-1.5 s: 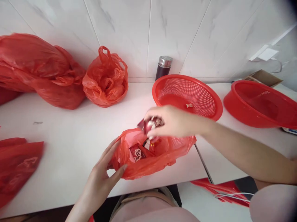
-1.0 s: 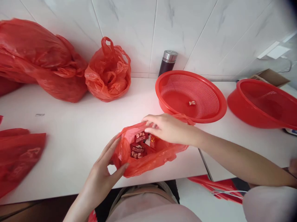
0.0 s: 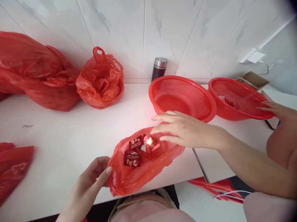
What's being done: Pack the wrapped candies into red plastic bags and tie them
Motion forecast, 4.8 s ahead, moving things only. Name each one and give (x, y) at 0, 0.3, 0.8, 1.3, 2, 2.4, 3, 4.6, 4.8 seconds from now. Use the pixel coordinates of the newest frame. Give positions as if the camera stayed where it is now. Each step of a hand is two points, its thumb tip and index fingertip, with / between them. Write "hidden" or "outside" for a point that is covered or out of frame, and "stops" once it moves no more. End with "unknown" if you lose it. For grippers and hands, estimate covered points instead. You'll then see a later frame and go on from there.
red plastic bag with candies: (142, 160) (140, 161) (146, 156) (146, 160) (142, 164) (140, 160) (142, 164) (93, 148) (96, 165)
small red and white wrapped candy: (149, 142) (135, 168) (135, 168) (135, 168) (135, 168) hidden hidden hidden hidden
dark red wrapped candy: hidden hidden hidden (174, 117) (144, 168) (144, 168) hidden hidden hidden
red plastic colander: (182, 100) (182, 102) (189, 108) stops
left hand: (111, 165)/(113, 161) (106, 165)/(106, 166) (110, 164)/(111, 160) (108, 169)/(110, 160) (106, 170)/(107, 171) (102, 166)/(103, 169) (102, 168)/(106, 170) outside outside/(20, 79)
right hand: (163, 132)/(155, 130) (174, 131)/(168, 118) (173, 117)/(167, 104) (173, 118)/(174, 116) (146, 158)/(144, 147) (163, 151)/(151, 143) (138, 173)/(127, 159) (182, 70)/(187, 55) (155, 64)/(156, 50)

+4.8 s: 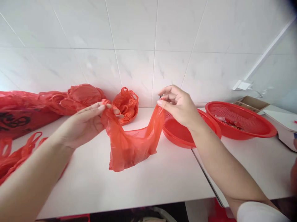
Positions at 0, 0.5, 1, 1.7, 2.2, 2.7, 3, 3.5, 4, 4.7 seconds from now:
left hand: (104, 106)/(113, 108) (131, 113)/(132, 121) (130, 132)/(134, 132) (117, 134)/(122, 138) (121, 134)/(123, 129) (123, 140)/(126, 135) (123, 144)/(127, 137) (123, 143)/(128, 137) (128, 140)/(132, 133) (114, 138)/(113, 147)
right hand: (159, 102)/(159, 97) (128, 115)/(126, 107) (139, 115)/(132, 111) (147, 124)/(150, 128) (137, 135)/(142, 133) (145, 134)/(149, 132) (146, 136)/(147, 135) (145, 136)/(145, 134) (138, 137)/(140, 135) (147, 127)/(149, 132)

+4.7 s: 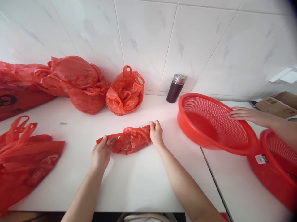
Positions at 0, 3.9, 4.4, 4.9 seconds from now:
left hand: (111, 133)/(110, 143) outside outside outside
right hand: (152, 122)/(154, 128) outside outside outside

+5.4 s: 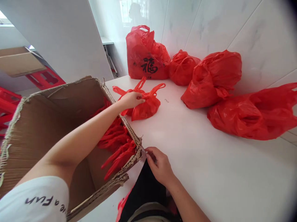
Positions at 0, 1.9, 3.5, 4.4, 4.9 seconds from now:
tied red candy bag: (146, 107) (111, 172) (123, 156) stops
tied red candy bag: (124, 96) (124, 96) (124, 96) (125, 80) (99, 173)
left hand: (146, 102)/(142, 103) (111, 172)/(112, 170) (134, 150)/(134, 147) (111, 78)/(118, 80) (103, 171)/(99, 171)
right hand: (148, 155)/(145, 152) (147, 155)/(144, 154) (144, 158)/(140, 145) stops

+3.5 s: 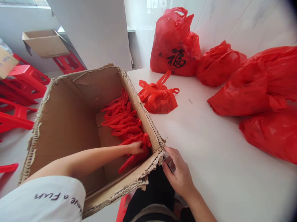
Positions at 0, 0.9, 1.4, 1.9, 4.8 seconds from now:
tied red candy bag: (138, 153) (148, 159) (148, 159) (148, 159) hidden
tied red candy bag: (160, 101) (167, 70) (119, 168) (124, 172) hidden
left hand: (148, 147)/(147, 144) (149, 66)/(152, 69) (118, 164)/(114, 163) (130, 100)/(128, 95) outside
right hand: (165, 162)/(164, 148) (169, 163)/(165, 148) (168, 162)/(165, 148) (170, 161)/(165, 147) outside

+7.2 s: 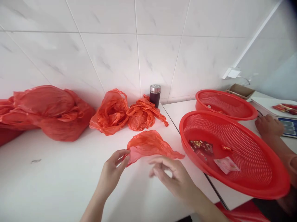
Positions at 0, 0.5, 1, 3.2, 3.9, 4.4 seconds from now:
thin red plastic bag: (151, 146) (124, 175) (139, 177) (157, 198) (144, 188) (139, 193)
handful of red wrapped candies: (198, 149) (198, 149) (198, 149) (168, 123) (145, 175) (149, 179)
left hand: (128, 157)/(129, 152) (86, 183)/(86, 172) (135, 166)/(139, 162) (124, 179)/(130, 170) (127, 179)/(128, 160) (115, 187)/(107, 169)
right hand: (152, 168)/(146, 164) (150, 167)/(146, 155) (152, 175)/(145, 169) (170, 127)/(167, 124) (153, 175)/(142, 174) (156, 184)/(147, 168)

